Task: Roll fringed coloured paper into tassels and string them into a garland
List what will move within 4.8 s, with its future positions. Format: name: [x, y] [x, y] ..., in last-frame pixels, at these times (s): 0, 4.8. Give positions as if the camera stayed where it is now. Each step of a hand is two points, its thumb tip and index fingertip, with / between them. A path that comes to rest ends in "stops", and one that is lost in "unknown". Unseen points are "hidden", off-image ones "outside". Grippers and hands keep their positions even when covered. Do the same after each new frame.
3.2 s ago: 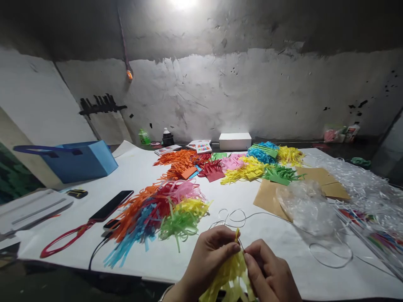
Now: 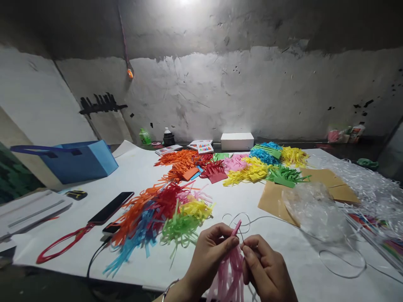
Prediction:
pink paper tassel: [229, 273] [260, 213]
red paper tassel: [167, 202] [227, 246]
white string with needle: [244, 221] [277, 227]
left hand: [240, 239]/[234, 243] [229, 227]/[228, 234]
right hand: [244, 246]/[240, 260] [236, 225]/[235, 243]

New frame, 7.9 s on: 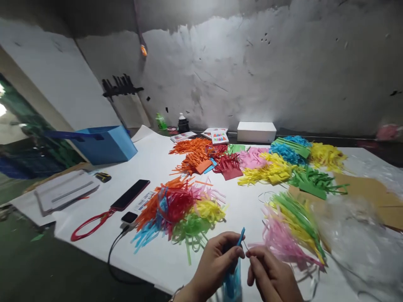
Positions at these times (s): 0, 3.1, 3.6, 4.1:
blue paper tassel: [233, 275] [215, 218] stops
orange paper tassel: [153, 206] [164, 196] [163, 193] [233, 263]
white string with needle: [310, 275] hidden hidden [306, 257]
left hand: [244, 247]/[244, 245] [177, 181]/[175, 179] [167, 161]/[168, 160] [231, 237]/[231, 234]

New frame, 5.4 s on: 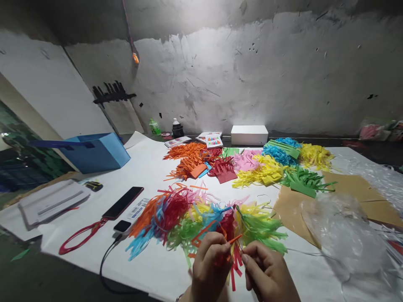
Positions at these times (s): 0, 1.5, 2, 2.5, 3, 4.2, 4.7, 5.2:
red paper tassel: [228, 226] [261, 205] [272, 199] stops
blue paper tassel: [212, 217] [278, 188] [297, 197] stops
orange paper tassel: [219, 248] [241, 238] [249, 223] [245, 228] stops
yellow paper tassel: [195, 214] [195, 214] [211, 216] [229, 271] [229, 278] [222, 286] [225, 292] [223, 285]
green paper tassel: [181, 234] [181, 234] [181, 234] [181, 234] [181, 234] [181, 234] [181, 234] [196, 233]
green paper tassel: [263, 229] [278, 234] [278, 230] stops
white string with needle: [301, 252] [264, 267] [291, 254] [287, 243] [286, 243] [284, 245] [278, 242] [281, 236]
left hand: [229, 251]/[230, 254] [198, 238]/[202, 241] [217, 208]/[221, 209] [237, 241]/[233, 241] [238, 244]/[234, 245] [238, 257]/[237, 260] [246, 271]/[246, 276] [199, 221]/[200, 224]
right hand: [239, 252]/[239, 265] [279, 200]/[281, 204] [247, 238]/[243, 232] [244, 253]/[236, 250] [244, 255]/[237, 254] [241, 258]/[236, 252] [242, 252]/[244, 262] [259, 237]/[258, 241]

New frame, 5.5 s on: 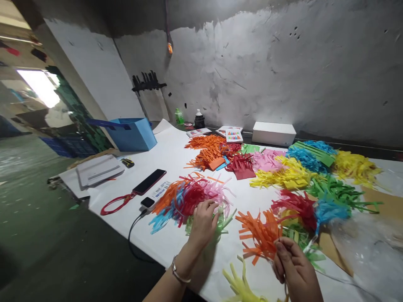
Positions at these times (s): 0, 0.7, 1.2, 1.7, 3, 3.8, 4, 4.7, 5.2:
yellow paper tassel: [242, 287] outside [251, 283] [251, 289] [232, 291] [235, 296] [240, 301] [247, 285] [245, 287]
green paper tassel: [217, 223] [212, 221] [212, 221] [212, 221] [249, 286] [251, 292] [253, 293] [260, 300] [261, 300]
white string with needle: [310, 250] [313, 253] [287, 252] [316, 270] [326, 271] [327, 270] [325, 270] stops
left hand: [217, 215]/[221, 210] [294, 284]/[293, 277] [250, 229]/[246, 233] [254, 240]/[252, 246] [255, 255]/[250, 259] [259, 272]/[255, 275] [264, 275]/[261, 282] [261, 267]/[260, 240] [250, 245]/[250, 247]
right hand: [276, 242]/[273, 244] [265, 232]/[261, 238] [294, 254]/[296, 275] [263, 257]/[257, 254] [266, 273]/[253, 269] [262, 271]/[252, 259] [260, 259]/[258, 271] [262, 259]/[255, 262] [258, 263]/[251, 279]

